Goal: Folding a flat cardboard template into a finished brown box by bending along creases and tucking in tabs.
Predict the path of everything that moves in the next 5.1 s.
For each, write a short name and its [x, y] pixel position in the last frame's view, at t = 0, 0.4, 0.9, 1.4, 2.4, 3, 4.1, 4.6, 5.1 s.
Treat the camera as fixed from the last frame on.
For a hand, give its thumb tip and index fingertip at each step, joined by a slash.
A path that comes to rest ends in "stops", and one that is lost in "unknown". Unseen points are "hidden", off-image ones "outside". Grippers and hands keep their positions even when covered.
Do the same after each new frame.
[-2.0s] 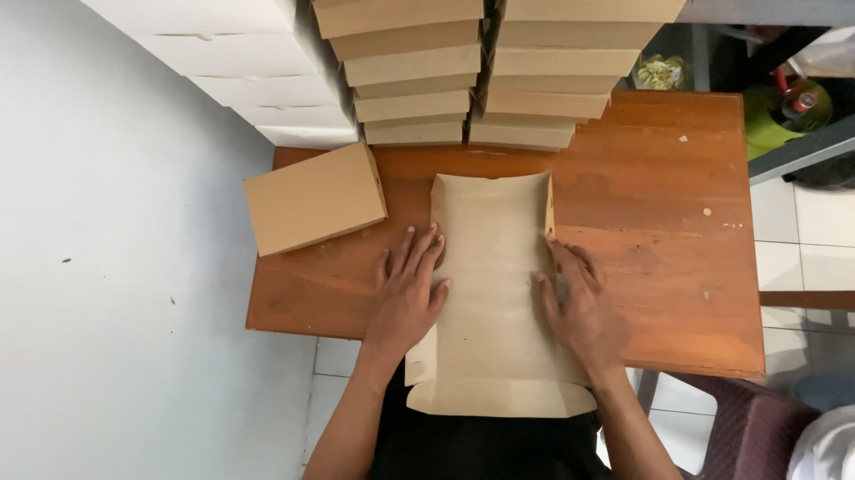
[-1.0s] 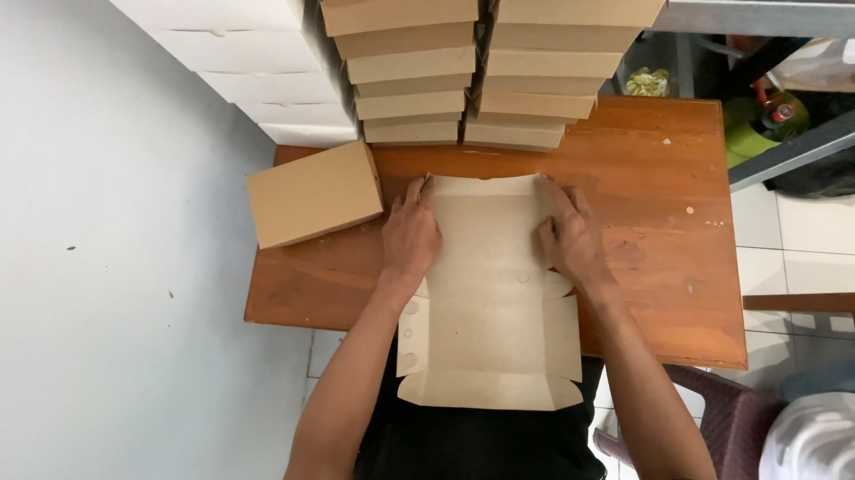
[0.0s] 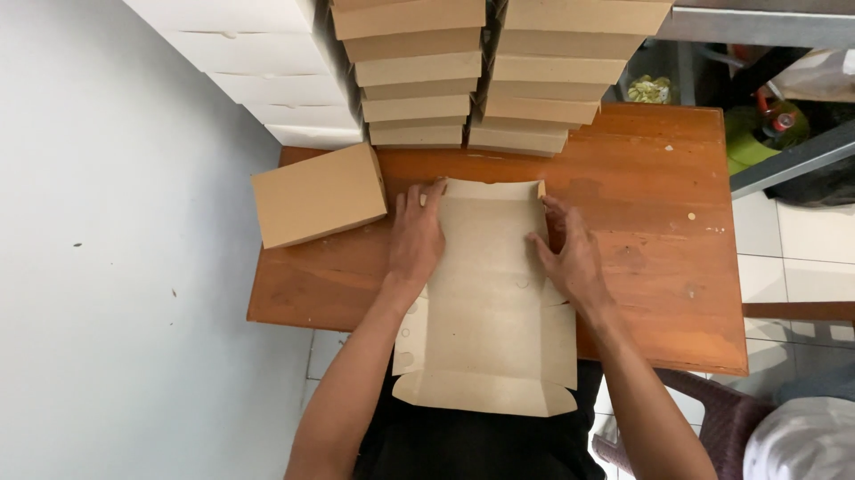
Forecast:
brown cardboard box template: [490, 293] [490, 297] [487, 296] [494, 281] [499, 270] [498, 266] [512, 256] stops
left hand: [427, 219]/[440, 183] [434, 199]/[431, 179] [430, 234]/[431, 191] [405, 329]/[411, 315] [437, 372]/[431, 324] [434, 367]/[429, 326] [434, 326]/[435, 326] [441, 330]/[445, 334] [457, 322]/[456, 336]
right hand: [531, 238]/[546, 199] [548, 240]/[529, 207] [524, 253]/[519, 218] [551, 236]/[561, 211] [541, 372]/[538, 337] [550, 396]/[550, 339] [446, 362]/[447, 354] [473, 336]/[475, 330] [472, 330]/[473, 332]

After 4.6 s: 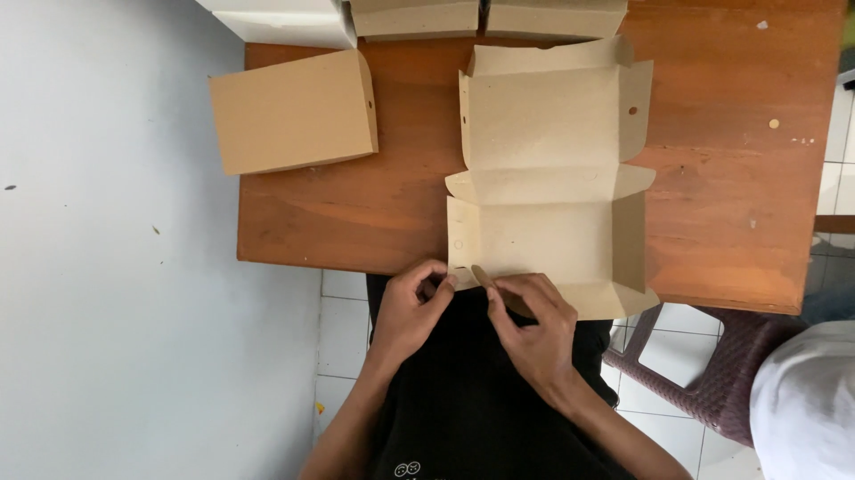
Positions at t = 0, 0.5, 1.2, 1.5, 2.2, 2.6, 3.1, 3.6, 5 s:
left hand: [453, 276]/[458, 279] [472, 269]/[470, 282] [472, 269]/[470, 281] [472, 272]/[472, 280] [476, 280]/[474, 288] [478, 282]/[476, 290] [477, 283]/[477, 288] [475, 277]/[475, 281] [473, 284]/[465, 293]
right hand: [491, 286]/[493, 280] [489, 276]/[491, 277] [476, 287]/[483, 279] [489, 280]/[483, 266] [490, 275]/[485, 271] [487, 269]/[481, 269] [482, 269]/[475, 267] [477, 292]/[484, 260] [484, 279]/[486, 276]

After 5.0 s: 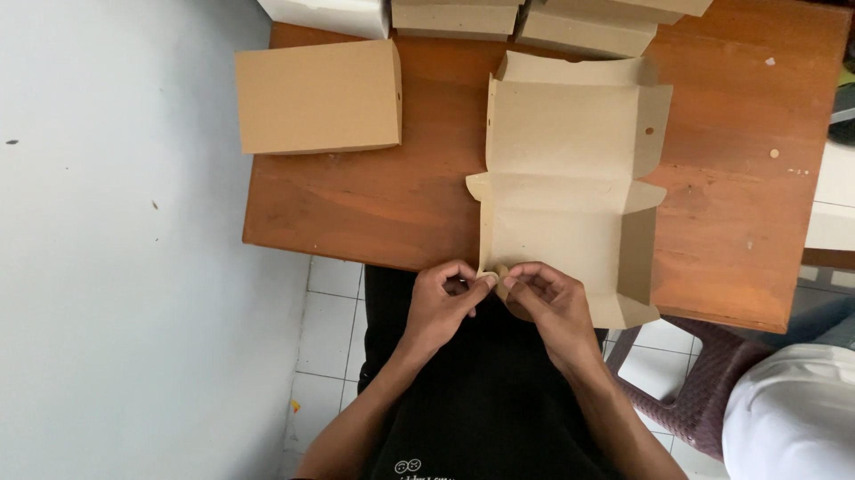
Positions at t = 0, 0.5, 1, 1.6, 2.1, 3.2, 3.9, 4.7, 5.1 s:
brown cardboard box template: [560, 195] [564, 195] [560, 197] [560, 195] [563, 196] [563, 195] [572, 196] stops
left hand: [492, 283]/[483, 291] [490, 280]/[483, 291] [489, 283]/[481, 293] [488, 277]/[486, 283] [491, 277]/[490, 280] [487, 278]/[486, 287] [492, 278]/[486, 280] [492, 285]/[485, 277] [492, 282]/[487, 260]

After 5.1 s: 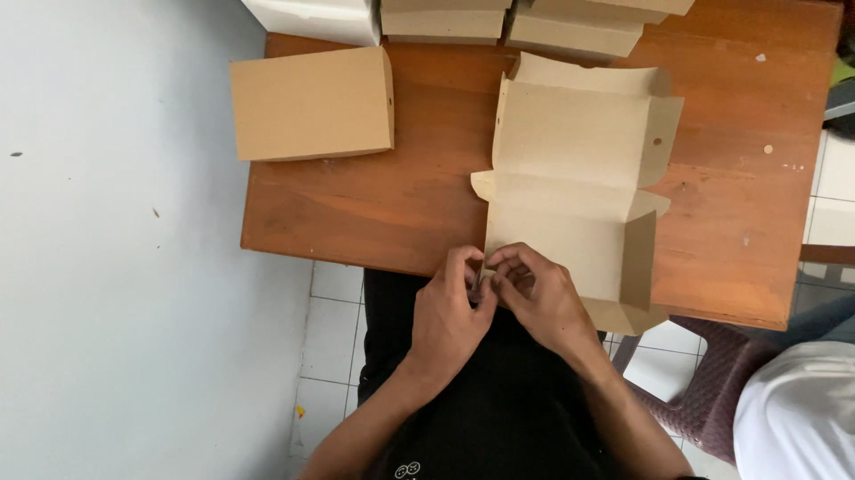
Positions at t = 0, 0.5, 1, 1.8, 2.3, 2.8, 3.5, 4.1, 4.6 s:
brown cardboard box template: [565, 196] [555, 187] [558, 189] [560, 182] [558, 180] [557, 178] [554, 177] [555, 179] [550, 183]
left hand: [483, 283]/[477, 260] [459, 268]/[472, 246] [557, 281]/[559, 267] [615, 281]/[604, 281] [616, 279]/[608, 281] [621, 276]/[606, 280] [612, 272]/[602, 277] [611, 279]/[603, 279] [616, 286]/[607, 264]
right hand: [495, 281]/[487, 263] [573, 279]/[570, 265] [618, 320]/[622, 308] [624, 293]/[625, 289] [627, 291]/[623, 289] [624, 289]/[623, 285] [636, 288]/[625, 280] [623, 288]/[619, 285] [616, 289]/[607, 282]

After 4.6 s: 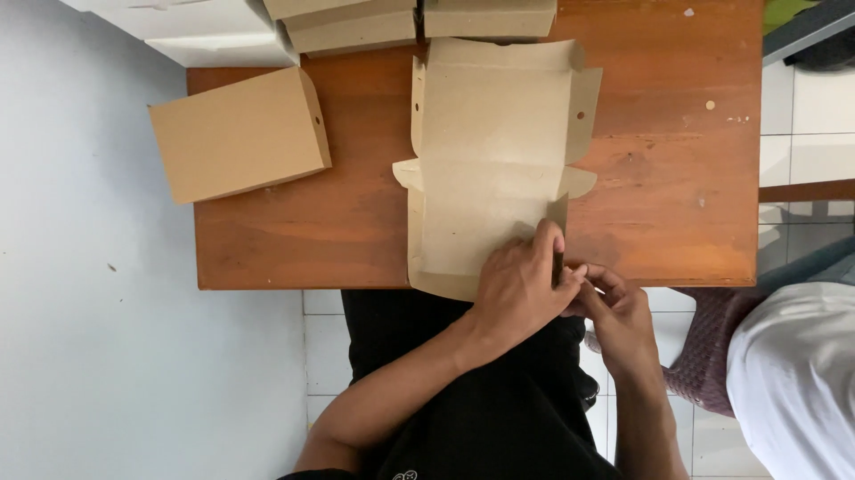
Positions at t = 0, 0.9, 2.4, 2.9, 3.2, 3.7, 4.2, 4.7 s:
brown cardboard box template: [492, 177] [489, 178] [490, 184] [483, 187] [485, 188] [488, 190] [485, 195] [475, 217]
left hand: [569, 273]/[556, 252] [571, 277]/[559, 247] [542, 237]/[541, 211] [574, 216]/[552, 204] [571, 205]/[548, 196] [552, 196]/[568, 166] [558, 192]/[557, 199] [547, 232]/[543, 205]
right hand: [573, 274]/[565, 268] [583, 252]/[572, 238] [569, 208]/[573, 205] [554, 233]/[557, 216] [549, 251]/[569, 217] [556, 250]/[562, 240] [567, 252]/[571, 228] [562, 233]/[560, 230]

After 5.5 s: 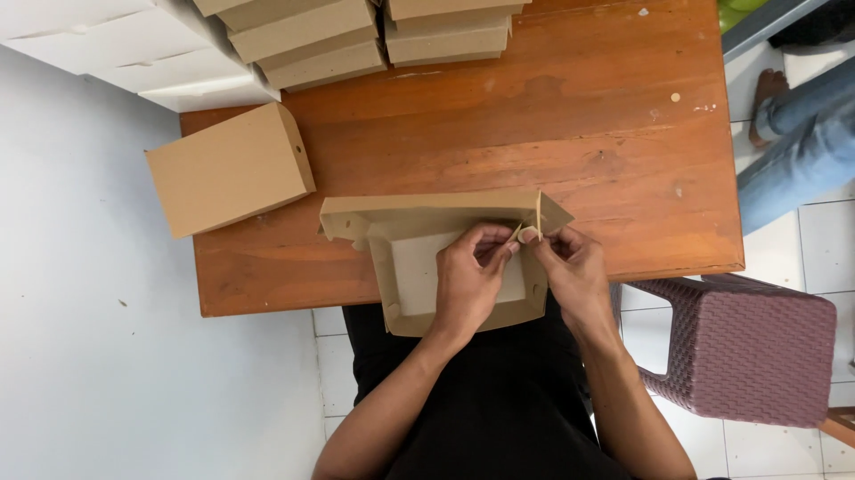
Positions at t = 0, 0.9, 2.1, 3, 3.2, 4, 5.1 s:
brown cardboard box template: [452, 247] [453, 232] [459, 215] [460, 213] [462, 210] [467, 195] [491, 192]
left hand: [517, 240]/[512, 230] [517, 234]/[514, 230] [524, 232]/[517, 234] [527, 225]/[524, 212] [525, 220]/[523, 200] [517, 227]/[526, 199] [397, 211]/[396, 202]
right hand: [526, 229]/[528, 243] [526, 217]/[534, 229] [535, 213]/[536, 221] [529, 211]/[535, 227] [532, 207]/[534, 219] [528, 214]/[536, 214] [416, 271]/[411, 238]

